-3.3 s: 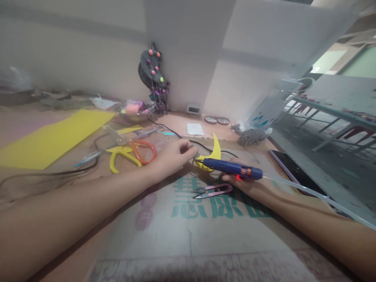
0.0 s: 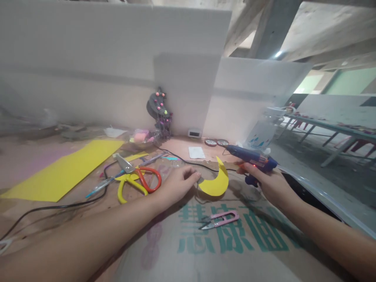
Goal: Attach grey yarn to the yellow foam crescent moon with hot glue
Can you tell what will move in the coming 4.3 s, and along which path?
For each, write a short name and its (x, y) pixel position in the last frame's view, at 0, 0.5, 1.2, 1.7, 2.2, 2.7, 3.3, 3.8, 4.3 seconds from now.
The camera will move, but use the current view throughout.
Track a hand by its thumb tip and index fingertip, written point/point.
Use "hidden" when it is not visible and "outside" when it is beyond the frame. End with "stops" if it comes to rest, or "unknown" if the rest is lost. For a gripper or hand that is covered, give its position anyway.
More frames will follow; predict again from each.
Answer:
blue hot glue gun: (253, 158) (221, 136) (204, 146) (207, 148) stops
yellow foam crescent moon: (220, 185) (222, 181) (218, 172) (213, 168) (218, 179) (220, 190) (219, 188) (221, 190) (233, 195)
grey yarn strand: (197, 190) (197, 188) (195, 181) (198, 184) (205, 192) (211, 180) (211, 180) (217, 170) (214, 175)
left hand: (201, 174)/(194, 182) (200, 172)/(195, 180) (196, 166)/(191, 176) (193, 163)/(188, 174) (200, 174)/(193, 182) (203, 178)/(194, 186) (200, 175)/(194, 184) (201, 177)/(194, 186) (204, 179)/(196, 188)
right hand: (243, 165)/(240, 167) (215, 142)/(215, 142) (217, 153)/(216, 147) (210, 203)/(209, 201) (222, 193)/(214, 193) (226, 169)/(221, 171) (225, 176)/(221, 176) (228, 168)/(221, 165) (223, 171)/(218, 169)

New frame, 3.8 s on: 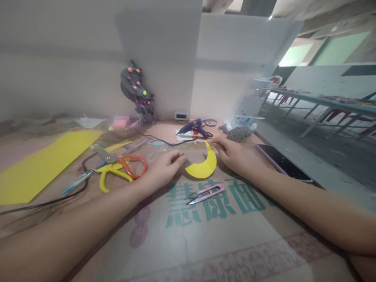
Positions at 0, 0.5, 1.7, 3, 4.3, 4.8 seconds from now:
yellow foam crescent moon: (207, 167) (219, 169) (216, 169) (210, 145) (206, 143) (205, 143)
grey yarn strand: (203, 149) (201, 154) (194, 165) (191, 157) (190, 162) (189, 162)
left hand: (187, 157)/(181, 166) (190, 159)/(183, 168) (191, 161)/(181, 171) (190, 165)/(191, 151) (187, 159)/(189, 157) (186, 158)/(190, 158)
right hand: (215, 145)/(208, 143) (210, 149)/(206, 148) (198, 161)/(198, 164) (203, 153)/(208, 165) (200, 157)/(206, 170) (203, 157)/(199, 155)

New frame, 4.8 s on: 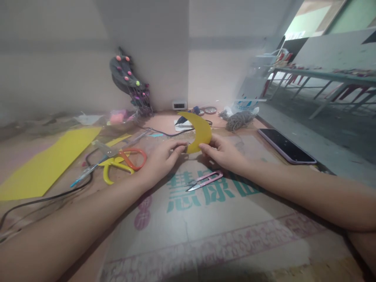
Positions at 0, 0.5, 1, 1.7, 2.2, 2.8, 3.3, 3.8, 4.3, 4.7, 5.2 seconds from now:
yellow foam crescent moon: (203, 131) (203, 133) (190, 168) (190, 170) (190, 165) (189, 169) (190, 165) (190, 164) (189, 165) (190, 165) (189, 170)
grey yarn strand: (187, 151) (186, 151) (189, 147) (190, 152) (193, 147) (193, 151) (193, 146) (193, 145) (193, 147) (193, 147) (191, 151)
left hand: (184, 147)/(188, 147) (184, 145)/(186, 150) (181, 142)/(181, 139) (183, 145)/(183, 142) (188, 152)/(193, 145) (189, 153)/(190, 151) (173, 138)/(174, 140) (166, 133)/(168, 140) (170, 134)/(169, 141) (174, 139)/(174, 135) (181, 141)/(181, 148)
right hand: (200, 145)/(197, 143) (199, 147)/(196, 142) (202, 153)/(198, 152) (194, 154)/(192, 154) (198, 148)/(197, 154) (196, 152)/(198, 156) (198, 148)/(198, 152) (198, 147)/(198, 152) (198, 148)/(198, 153) (198, 148)/(198, 153) (196, 152)/(197, 157)

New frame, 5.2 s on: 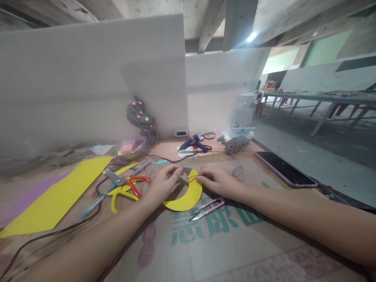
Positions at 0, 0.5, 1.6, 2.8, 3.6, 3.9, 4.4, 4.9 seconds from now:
blue hot glue gun: (193, 143) (193, 143) (193, 143) (191, 142) (205, 138) (221, 163) (214, 171) (214, 171)
right hand: (197, 179)/(199, 183) (198, 174)/(200, 182) (213, 171)/(205, 169) (198, 147)/(197, 142) (203, 147)/(202, 148) (215, 169)/(216, 174) (210, 178)/(213, 181) (210, 179)/(216, 181)

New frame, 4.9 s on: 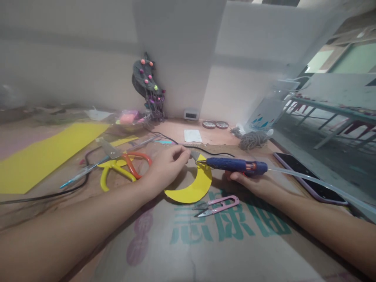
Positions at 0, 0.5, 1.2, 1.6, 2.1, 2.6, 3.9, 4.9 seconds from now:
blue hot glue gun: (236, 165) (235, 166) (236, 164) (236, 163) (235, 161) (235, 159) hidden (204, 126)

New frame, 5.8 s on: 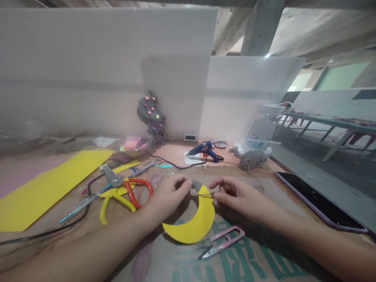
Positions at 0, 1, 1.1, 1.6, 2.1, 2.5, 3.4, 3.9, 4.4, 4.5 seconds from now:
yellow foam crescent moon: (201, 223) (203, 230) (203, 231) (203, 234) (207, 241) (207, 242) (203, 225) (201, 232) (200, 239) (200, 239)
left hand: (192, 180)/(191, 191) (197, 186)/(194, 198) (197, 187)/(194, 199) (196, 188)/(192, 201) (199, 193)/(194, 204) (199, 192)/(195, 203) (198, 185)/(194, 194) (202, 192)/(196, 202) (204, 198)/(197, 207) (204, 199)/(197, 208)
right hand: (211, 194)/(208, 191) (216, 187)/(215, 191) (216, 186)/(214, 190) (215, 190)/(214, 191) (214, 188)/(213, 190) (216, 184)/(212, 182) (211, 199)/(211, 207) (216, 195)/(207, 182) (211, 197)/(211, 201) (211, 197)/(211, 201)

